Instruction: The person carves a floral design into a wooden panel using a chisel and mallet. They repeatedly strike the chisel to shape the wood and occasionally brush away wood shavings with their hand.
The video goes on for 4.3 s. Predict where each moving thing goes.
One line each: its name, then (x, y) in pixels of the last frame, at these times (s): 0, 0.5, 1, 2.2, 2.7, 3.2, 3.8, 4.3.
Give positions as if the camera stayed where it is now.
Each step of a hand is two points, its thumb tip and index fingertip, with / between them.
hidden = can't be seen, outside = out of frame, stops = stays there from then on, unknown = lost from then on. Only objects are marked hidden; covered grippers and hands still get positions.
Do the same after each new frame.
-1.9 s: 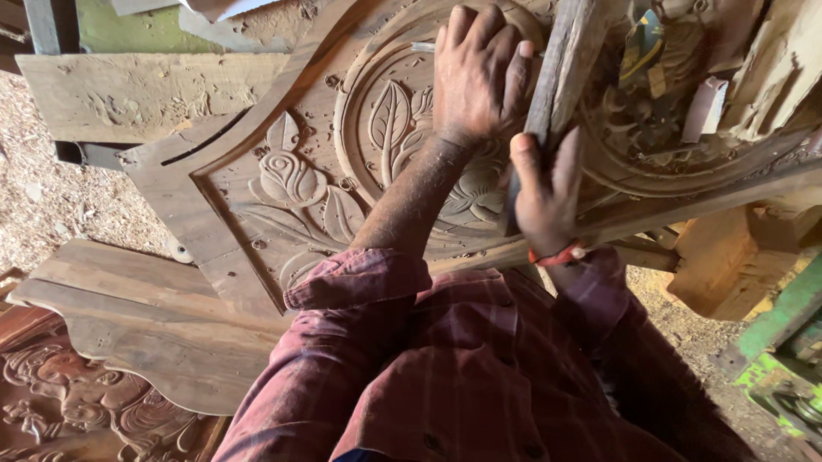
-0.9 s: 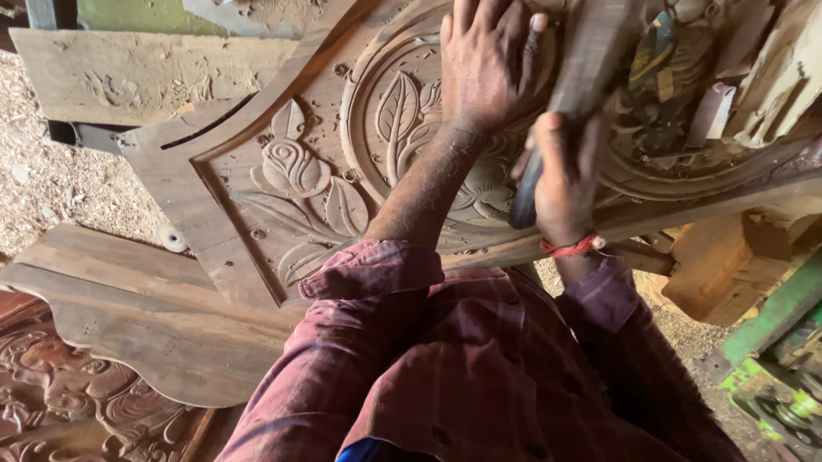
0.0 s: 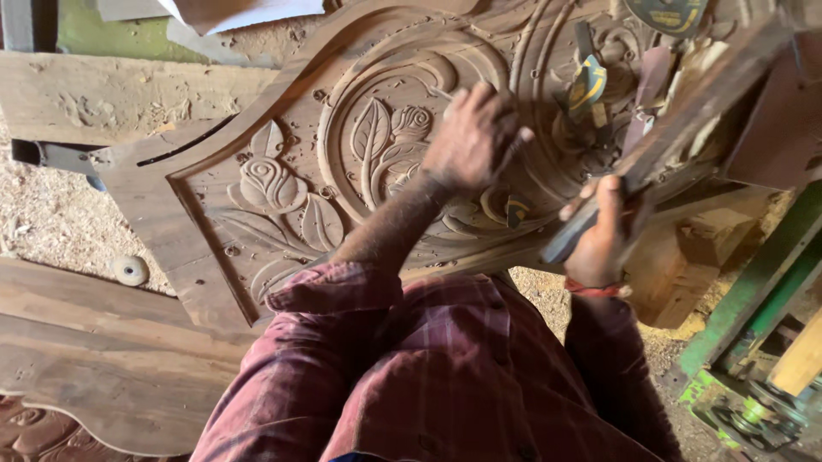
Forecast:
dark wooden mallet stick: (668, 135) (630, 133) (627, 138) (569, 125) (540, 121) (527, 124) (538, 129) (596, 207)
thin metal carving chisel: (453, 99) (444, 73) (452, 67) (438, 69) (430, 70) (425, 72) hidden hidden
left hand: (531, 133)/(517, 117) (523, 97)/(508, 84) (532, 90)/(518, 81) (519, 79)/(505, 84) (514, 69)/(502, 71) (511, 60)/(500, 63) (445, 23)/(439, 20) (172, 254)/(186, 247)
right hand: (614, 180)/(630, 162) (578, 184)/(587, 166) (572, 183)/(583, 167) (518, 166)/(553, 144) (515, 158)/(534, 135) (514, 148)/(520, 131) (525, 168)/(524, 168) (569, 252)/(580, 241)

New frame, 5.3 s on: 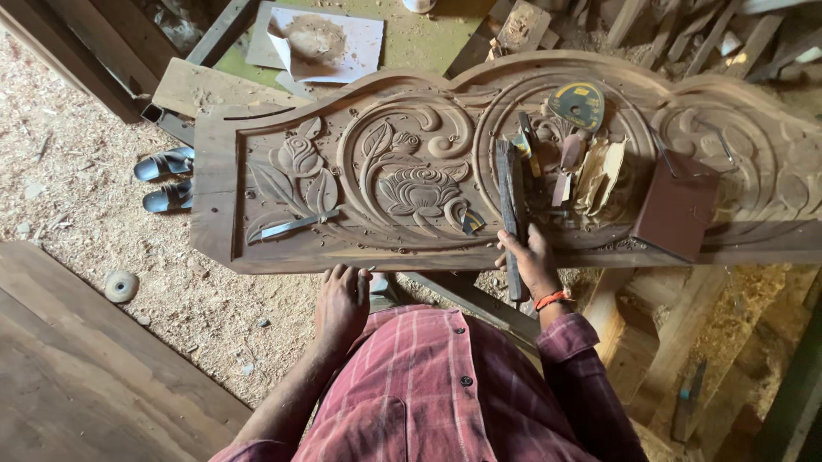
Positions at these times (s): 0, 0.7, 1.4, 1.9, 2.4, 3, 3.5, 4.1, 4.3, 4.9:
dark wooden mallet stick: (511, 216) (515, 209) (514, 212) (519, 215) (516, 217) (514, 214) (519, 212) (527, 207) (526, 204) (532, 198)
thin metal carving chisel: hidden hidden (350, 281) (361, 279) (359, 276) (366, 255) (370, 253) (390, 217) (387, 201) (375, 138)
left hand: (364, 274)/(362, 279) (351, 294)/(348, 289) (350, 275)/(350, 265) (360, 277)/(356, 266) (356, 272)/(355, 268) (370, 257)/(369, 253) (371, 252)/(371, 249) (388, 211)/(390, 209) (391, 201)/(392, 197) (379, 140)/(377, 136)
right hand: (503, 234)/(506, 233) (505, 227)/(509, 227) (504, 228)/(507, 227) (507, 231)/(511, 230) (505, 233)/(509, 233) (505, 231)/(508, 231) (509, 234)/(516, 228) (515, 232)/(522, 223) (515, 232)/(524, 222) (521, 230)/(529, 218)

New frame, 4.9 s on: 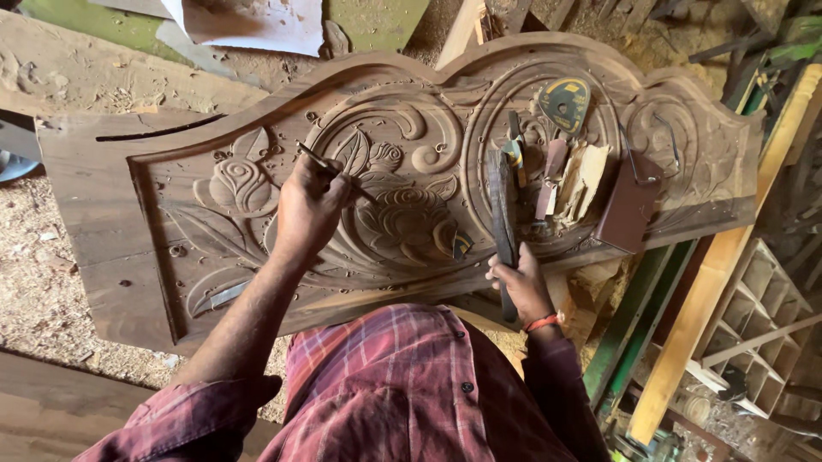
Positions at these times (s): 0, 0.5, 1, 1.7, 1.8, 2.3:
dark wooden mallet stick: (503, 228) (523, 192) (529, 188) (522, 146) (518, 152) (516, 145)
thin metal carving chisel: (337, 172) (363, 93) (360, 67) (358, 55) (361, 66) (360, 68)
left hand: (344, 175)/(339, 168) (373, 92)/(361, 84) (366, 71)/(356, 59) (358, 58)/(347, 49) (369, 63)/(360, 56) (369, 73)/(358, 60)
right hand: (494, 265)/(499, 249) (506, 240)/(513, 229) (514, 233)/(521, 221) (506, 201)/(513, 189) stops

